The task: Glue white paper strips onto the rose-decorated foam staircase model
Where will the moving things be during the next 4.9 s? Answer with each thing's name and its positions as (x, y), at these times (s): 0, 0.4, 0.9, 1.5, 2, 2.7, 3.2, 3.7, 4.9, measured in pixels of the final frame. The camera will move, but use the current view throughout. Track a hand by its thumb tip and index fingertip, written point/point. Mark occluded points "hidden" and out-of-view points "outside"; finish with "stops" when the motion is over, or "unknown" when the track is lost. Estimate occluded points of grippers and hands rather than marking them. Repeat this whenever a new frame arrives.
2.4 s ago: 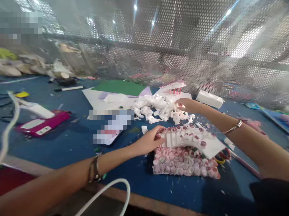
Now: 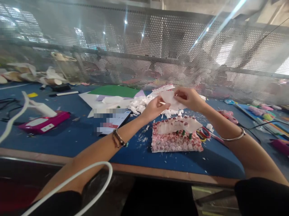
white paper sheet: (170, 99) (174, 108) (179, 115) (179, 120) (175, 117) (175, 117) (173, 121) (169, 114) (167, 119)
left hand: (170, 105)/(167, 101) (174, 112)/(171, 113) (175, 118)/(170, 120) (177, 121)/(173, 124) (177, 123)/(175, 125) (177, 128)/(177, 112) (180, 127)/(176, 125) (174, 118)/(171, 117) (172, 118)/(171, 123)
right hand: (175, 98)/(177, 98) (181, 112)/(179, 102) (190, 115)/(186, 111) (178, 127)/(179, 122) (180, 127)/(179, 126) (179, 127)/(178, 127) (181, 127)/(178, 125) (182, 126)/(179, 126) (180, 129)/(179, 130)

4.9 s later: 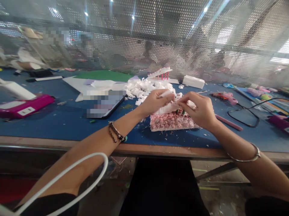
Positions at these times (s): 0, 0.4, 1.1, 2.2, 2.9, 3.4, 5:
rose-decorated foam staircase model: (173, 119) (172, 117) (183, 118) (182, 118) (182, 119) (182, 116) (176, 113)
white paper sheet: (166, 95) (154, 100) (156, 108) (158, 107) (160, 107) (158, 106) (152, 99)
left hand: (172, 93)/(171, 100) (161, 102)/(154, 103) (162, 113)/(155, 118) (166, 110)/(158, 115) (167, 110)/(166, 112) (164, 110)/(161, 111) (160, 103)/(156, 106)
right hand: (180, 103)/(180, 105) (176, 108)/(172, 110) (169, 119)/(169, 120) (169, 117)/(169, 117) (169, 113)/(171, 114) (184, 108)/(186, 108) unknown

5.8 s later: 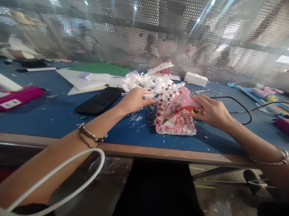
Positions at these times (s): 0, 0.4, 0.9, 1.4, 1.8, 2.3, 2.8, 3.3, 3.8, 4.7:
pink hot glue gun: (183, 101) (183, 100) (184, 100) (184, 101) (186, 99) (185, 99) (187, 100) (188, 100) (190, 101) (195, 98)
right hand: (189, 115)/(191, 99) (189, 112)/(191, 99) (191, 112)/(193, 99) (192, 113)/(193, 99) (193, 111)/(196, 97) (195, 110)/(194, 98) (197, 109)/(197, 98) (199, 110)/(199, 99) (201, 110)/(201, 98) (207, 107)/(206, 96)

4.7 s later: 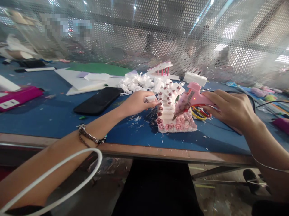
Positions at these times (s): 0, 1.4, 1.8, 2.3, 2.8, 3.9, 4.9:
pink hot glue gun: (193, 98) (198, 97) (197, 98) (206, 87) (230, 104) stops
left hand: (158, 103)/(154, 106) (160, 104)/(155, 106) (160, 104)/(155, 106) (160, 103)/(156, 105) (163, 107)/(160, 107) stops
right hand: (205, 107)/(204, 95) (209, 105)/(207, 94) (210, 105)/(207, 95) (214, 99)/(217, 86) (227, 93)/(233, 89) (172, 116)/(169, 118) (167, 116)/(166, 117)

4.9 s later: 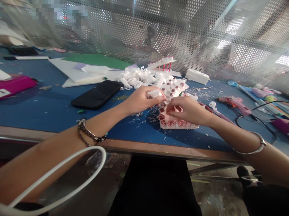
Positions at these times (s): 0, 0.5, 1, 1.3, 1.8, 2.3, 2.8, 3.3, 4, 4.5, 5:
white paper sheet: (155, 94) (161, 93) (162, 87) (161, 86) (157, 83) (160, 84) (160, 83) (160, 84) (160, 115) (161, 116) (161, 118)
left hand: (165, 99)/(163, 102) (161, 85)/(165, 102) (161, 87)/(161, 97) (163, 87)/(157, 101) (155, 82)/(152, 94) (159, 90)/(156, 101) (160, 90)/(156, 101) (160, 90)/(156, 101) (169, 118)/(169, 120) (169, 119)/(171, 118) (169, 120)/(167, 122)
right hand: (170, 113)/(168, 114) (171, 101)/(171, 93) (161, 92)/(164, 94) (163, 91)/(166, 96) (174, 109)/(174, 111) (174, 117)/(174, 118) (174, 115)/(171, 116) (175, 115)/(173, 116) (177, 116)/(175, 117) (179, 115)/(174, 112) (180, 119)/(176, 115)

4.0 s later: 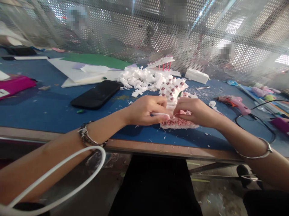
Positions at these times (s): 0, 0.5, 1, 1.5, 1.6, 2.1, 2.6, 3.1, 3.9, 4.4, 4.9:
white paper sheet: (160, 115) (160, 116) (160, 117) (160, 118) (160, 118) (163, 118) (160, 119) (162, 109) (167, 98) (168, 105) (165, 105)
left hand: (169, 118)/(169, 120) (168, 119)/(171, 118) (169, 120)/(167, 122) (170, 122)/(169, 120) (170, 122)/(168, 121) (169, 119)/(168, 120) (170, 123)/(169, 121) (164, 103)/(165, 112) (168, 101)/(165, 105) (169, 101)/(166, 107) (166, 95)/(163, 102)
right hand: (176, 115)/(175, 117) (179, 114)/(174, 111) (180, 119)/(175, 114) (179, 117)/(175, 115) (179, 117)/(175, 115) (173, 113)/(171, 114) (170, 115)/(172, 115) (172, 118)/(169, 119) (175, 106)/(176, 99) (172, 105)/(170, 102) (176, 109)/(173, 111)

